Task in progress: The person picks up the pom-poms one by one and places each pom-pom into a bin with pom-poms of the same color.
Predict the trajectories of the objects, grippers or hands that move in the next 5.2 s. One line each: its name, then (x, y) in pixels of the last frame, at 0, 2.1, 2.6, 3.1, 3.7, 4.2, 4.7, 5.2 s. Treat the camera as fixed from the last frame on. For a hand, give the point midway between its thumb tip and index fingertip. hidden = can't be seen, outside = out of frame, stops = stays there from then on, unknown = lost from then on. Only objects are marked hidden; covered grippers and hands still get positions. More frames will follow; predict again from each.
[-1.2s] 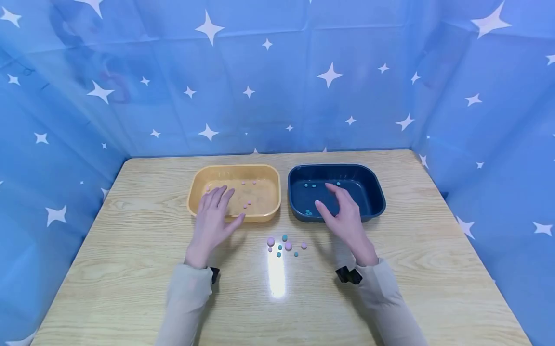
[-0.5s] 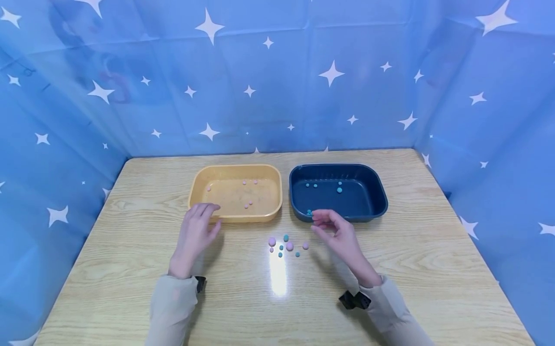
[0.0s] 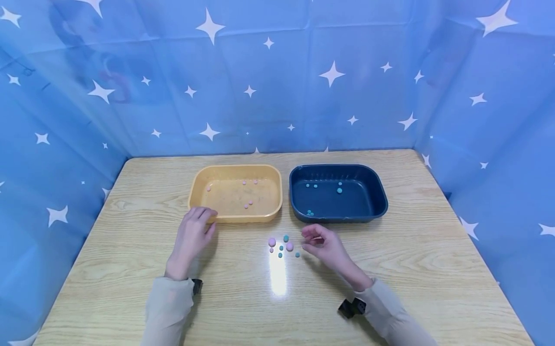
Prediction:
small pink pom-pom: hidden (294, 231) (281, 219) (270, 205) (257, 190) (245, 183) stops
right hand: (309, 241) (298, 228) (284, 214) (274, 201) (262, 187) (253, 180) stops

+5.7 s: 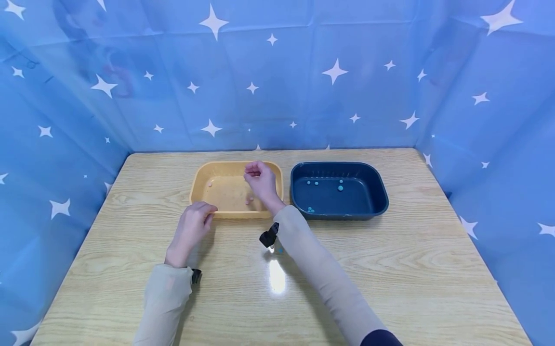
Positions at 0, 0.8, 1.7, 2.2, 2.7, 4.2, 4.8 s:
small pink pom-pom: (245, 173) (238, 193) hidden hidden hidden hidden hidden
right hand: (251, 172) (250, 169) (255, 173) (260, 181) (271, 191) (292, 234) (293, 241)

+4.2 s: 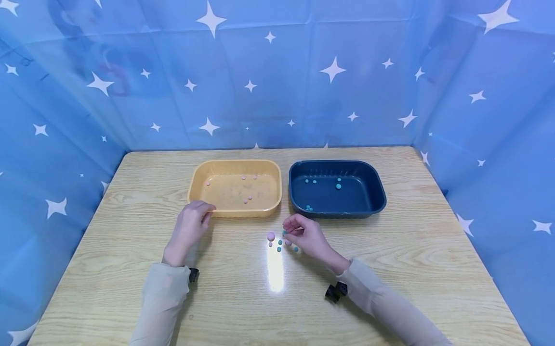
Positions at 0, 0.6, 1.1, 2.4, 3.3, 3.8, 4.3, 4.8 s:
medium pink pom-pom: (288, 241) (288, 240) (288, 239) (279, 214) (268, 193) (261, 182) (251, 176) (245, 170)
right hand: (291, 232) (291, 240) (292, 239) (283, 211) (273, 190) (266, 180) (257, 173) (252, 166)

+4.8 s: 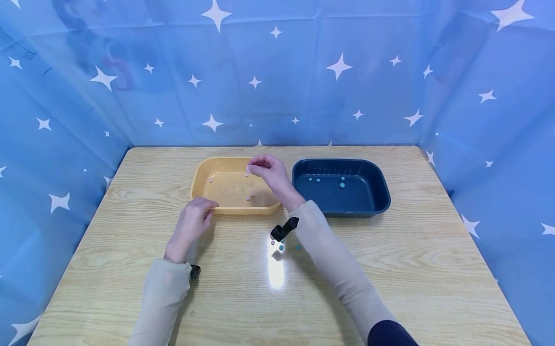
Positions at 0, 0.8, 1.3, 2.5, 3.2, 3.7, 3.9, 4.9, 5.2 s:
medium pink pom-pom: (249, 168) (245, 166) (244, 165) (229, 204) stops
right hand: (255, 164) (251, 163) (250, 162) (254, 161) (257, 168) (261, 178) (263, 184) (278, 215) (278, 225)

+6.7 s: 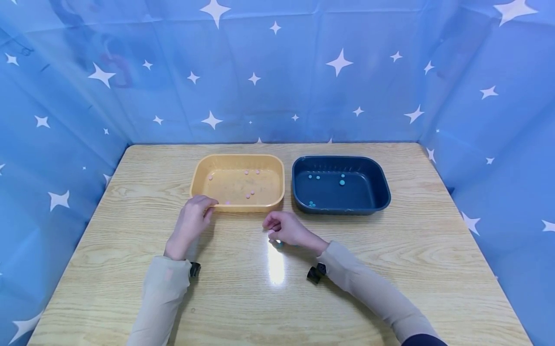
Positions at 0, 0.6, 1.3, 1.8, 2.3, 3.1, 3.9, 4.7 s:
large pink pom-pom: (271, 234) (270, 232) (267, 222) (265, 210) (261, 195) (258, 179) (258, 171) (246, 180)
right hand: (273, 233) (273, 231) (271, 221) (268, 209) (265, 194) (263, 176) (262, 167) (264, 168)

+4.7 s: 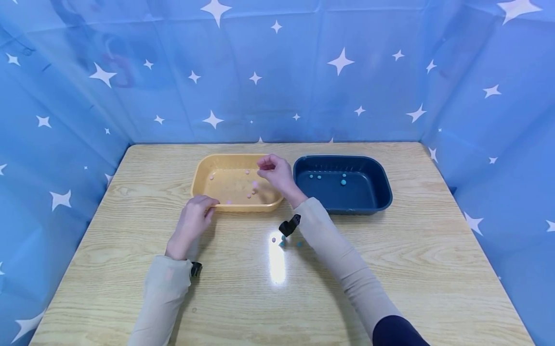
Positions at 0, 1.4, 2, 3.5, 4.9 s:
right hand: (265, 168) (270, 185) (273, 205) (276, 237) (276, 236)

